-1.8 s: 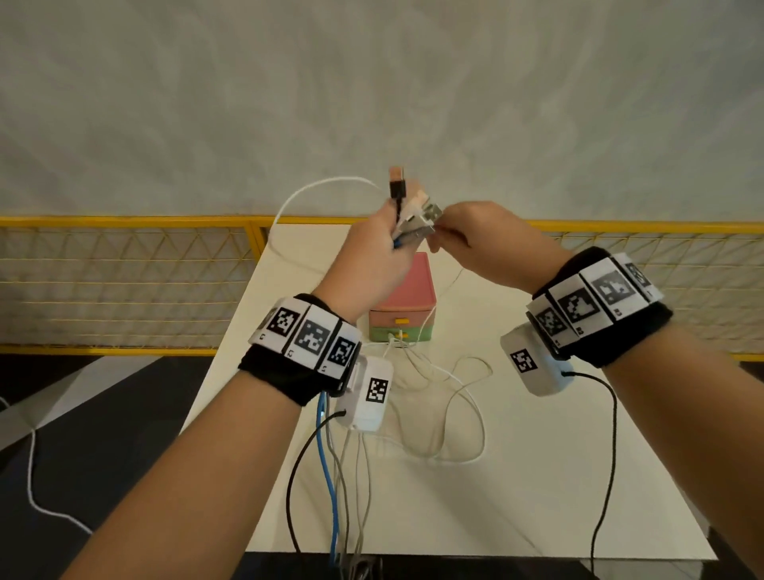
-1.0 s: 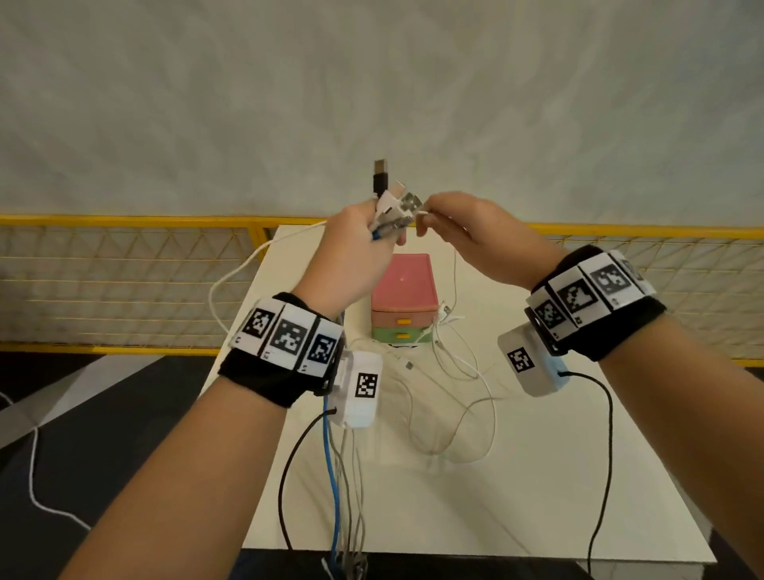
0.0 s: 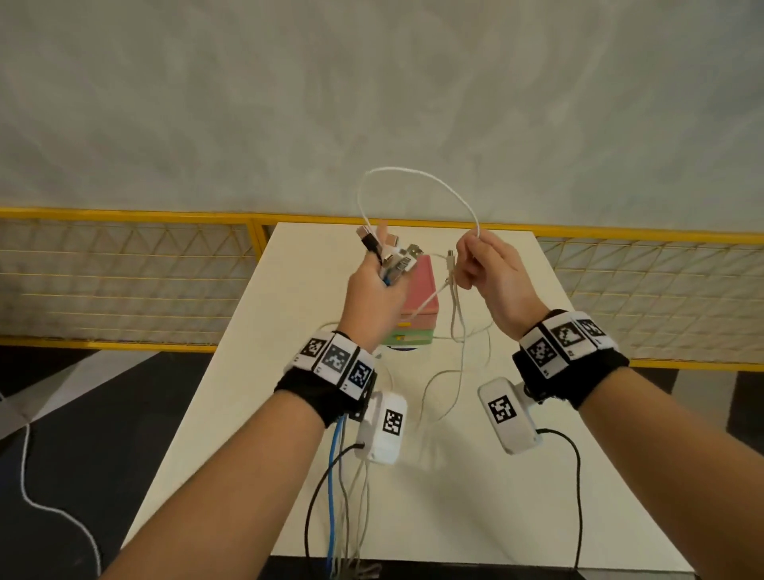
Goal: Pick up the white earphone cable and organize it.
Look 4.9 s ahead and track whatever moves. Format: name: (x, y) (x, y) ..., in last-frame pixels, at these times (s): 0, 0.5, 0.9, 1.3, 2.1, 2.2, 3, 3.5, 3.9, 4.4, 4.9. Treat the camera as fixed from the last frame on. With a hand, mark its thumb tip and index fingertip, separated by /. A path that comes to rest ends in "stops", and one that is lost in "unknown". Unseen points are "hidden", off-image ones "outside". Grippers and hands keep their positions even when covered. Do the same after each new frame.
bundle of data cables: (358, 383) (384, 347) (364, 393) (365, 404) (356, 335) (350, 339) (400, 422) (434, 447) (437, 453) (450, 440) (442, 439)
white earphone cable: (424, 175) (437, 226) (454, 184) (493, 159) (453, 204) (456, 211) (445, 482) hidden hidden hidden hidden
left hand: (410, 265)/(396, 240) (430, 255)/(424, 267) (414, 273)/(389, 242) (445, 295)/(443, 298) (382, 201)/(388, 210) (374, 196)/(390, 204) (446, 257)/(441, 354) (521, 280)/(546, 360) (480, 278)/(508, 362) (462, 286)/(446, 276) (463, 294)/(460, 274)
right hand: (467, 239)/(466, 261) (478, 269)/(470, 286) (486, 250)/(468, 265) (511, 205)/(487, 217) (491, 206)/(472, 209) (485, 214)/(463, 214) (430, 412)/(420, 388) (427, 368)/(404, 348) (411, 396)/(412, 417) (413, 336)/(426, 371) (407, 346)/(409, 372)

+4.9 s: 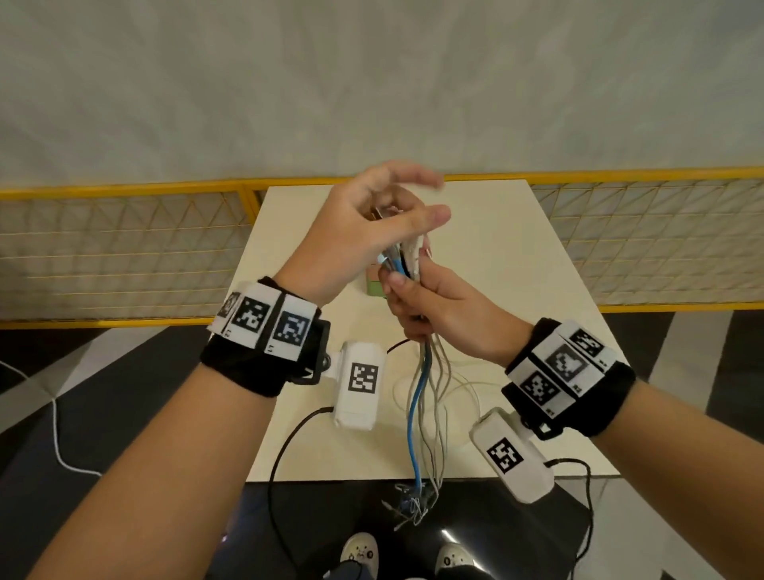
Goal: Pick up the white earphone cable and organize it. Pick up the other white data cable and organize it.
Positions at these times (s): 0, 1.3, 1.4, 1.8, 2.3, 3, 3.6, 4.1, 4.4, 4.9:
bundle of data cables: (426, 349) (345, 303) (337, 310) (346, 317) (365, 315) (358, 265) (365, 295) (344, 297) (362, 298) (355, 305)
white data cable: (463, 395) (463, 395) (463, 395) (420, 357) (398, 293) (421, 224) (444, 186) (422, 190) (451, 195) (427, 155)
left hand: (439, 214)/(437, 197) (357, 154)/(346, 205) (361, 183)/(344, 223) (362, 211)/(347, 243) (383, 204)/(394, 224) (342, 120)/(358, 165) (423, 184)/(422, 216) (374, 133)/(376, 116) (426, 177)/(414, 210) (426, 172)/(418, 196)
right hand: (392, 271)/(394, 293) (417, 423)/(389, 374) (424, 382)/(407, 354) (435, 280)/(429, 273) (400, 260)/(401, 248) (434, 273)/(433, 287) (426, 192)/(426, 201) (445, 222)/(446, 240) (436, 195)/(438, 200) (439, 166)/(436, 180)

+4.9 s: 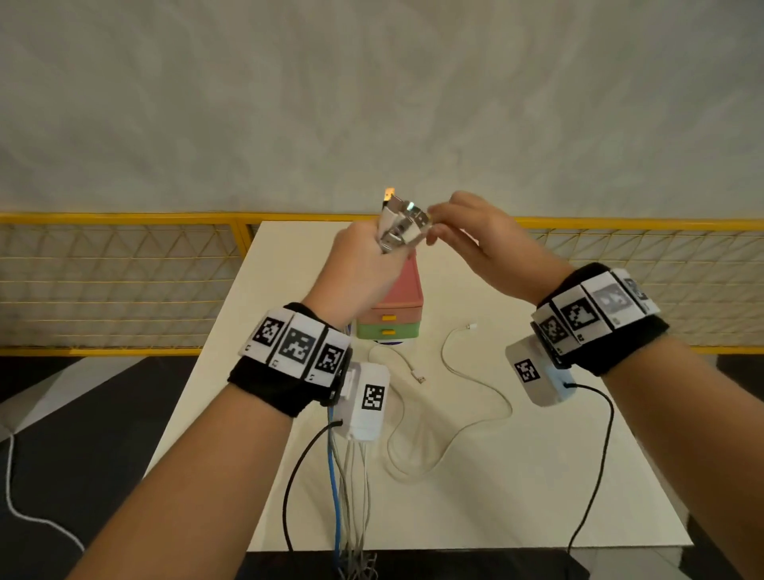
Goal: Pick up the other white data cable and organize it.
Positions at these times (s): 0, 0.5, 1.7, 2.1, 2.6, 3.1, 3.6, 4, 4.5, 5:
bundle of data cables: (344, 365) (318, 357) (330, 376) (311, 381) (323, 375) (331, 382) (364, 377) (357, 367) (343, 391) (319, 402)
white data cable: (426, 233) (421, 355) hidden hidden hidden hidden hidden hidden hidden hidden
white data cable: (439, 458) (439, 458) (439, 458) (439, 458) (395, 433) (376, 372) (423, 406) (425, 387) (430, 369) (402, 301)
left hand: (422, 230)/(413, 253) (358, 190)/(367, 211) (322, 204)/(324, 275) (335, 240)/(323, 291) (350, 260)/(340, 296) (376, 284)/(385, 284) (390, 265)/(404, 286) (330, 249)/(346, 276) (403, 267)/(401, 305) (341, 239)/(343, 229)
right hand: (435, 225)/(431, 237) (408, 337)/(411, 345) (338, 427)/(313, 408) (387, 463)/(367, 415) (415, 382)/(408, 377) (410, 328)/(403, 326) (403, 305)/(392, 311) (399, 335)/(400, 363) (413, 296)/(419, 322) (445, 307)/(453, 331)

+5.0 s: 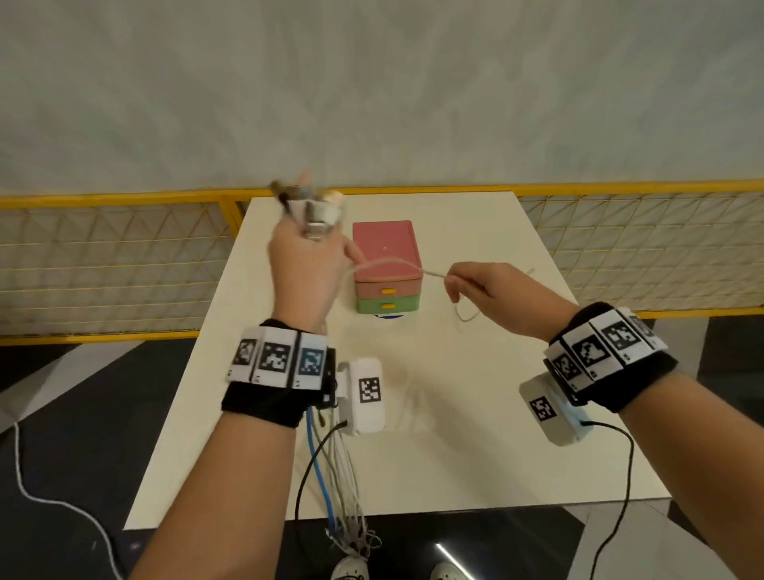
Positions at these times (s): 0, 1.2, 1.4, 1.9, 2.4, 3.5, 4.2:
bundle of data cables: (325, 377) (315, 355) (323, 368) (383, 374) (403, 372) (428, 379) (436, 374)
white data cable: (412, 265) (454, 382) (439, 433) (437, 465) hidden hidden hidden
left hand: (339, 209)/(340, 198) (333, 191)/(326, 215) (360, 221)/(366, 252) (428, 228)/(458, 259) (434, 223)/(413, 303) (486, 243)/(462, 247) (455, 217)/(499, 219)
right hand: (449, 276)/(457, 301) (442, 316)/(408, 329) (402, 390)/(420, 409) (368, 340)/(366, 303) (374, 350)/(375, 362) (409, 288)/(413, 302) (390, 279)/(380, 306)

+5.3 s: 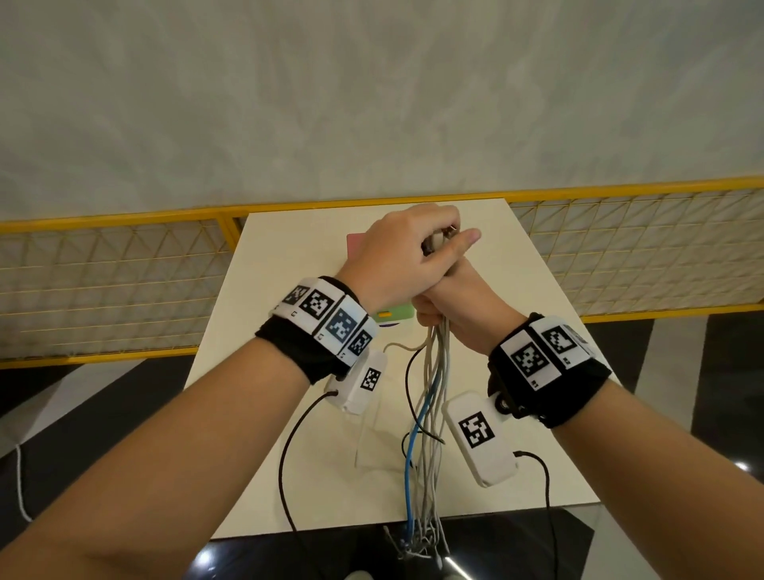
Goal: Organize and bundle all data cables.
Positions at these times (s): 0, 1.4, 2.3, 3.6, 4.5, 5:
bundle of data cables: (434, 365) (465, 333) (446, 317) (443, 309) (419, 256) (382, 242)
left hand: (469, 230)/(445, 249) (378, 196)/(362, 213) (336, 209)/(346, 219) (399, 213)/(399, 227) (400, 212)/(402, 231) (367, 212)/(382, 202)
right hand: (412, 278)/(416, 276) (412, 279)/(414, 295) (417, 293)/(423, 311) (373, 268)/(370, 278) (381, 252)/(375, 254) (377, 244)/(379, 236)

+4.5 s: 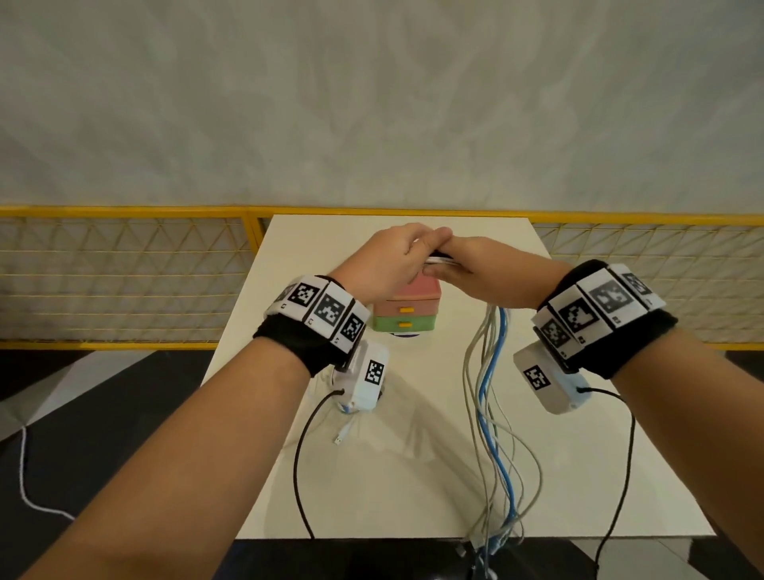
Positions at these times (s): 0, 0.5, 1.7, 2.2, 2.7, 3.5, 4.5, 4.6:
bundle of data cables: (460, 269) (422, 251) (416, 148) (439, 177) (445, 283) (460, 263) (448, 266) (449, 268)
left hand: (444, 224)/(442, 243) (411, 222)/(424, 212) (395, 98)/(385, 153) (394, 150)/(382, 198) (446, 224)/(419, 208) (442, 298)/(440, 308) (409, 282)/(413, 279) (410, 277)/(411, 280)
right hand: (423, 262)/(415, 264) (420, 254)/(420, 246) (423, 276)/(423, 280) (494, 255)/(480, 249) (430, 290)/(414, 259) (490, 250)/(472, 239) (481, 260)/(475, 256) (471, 278)/(473, 255)

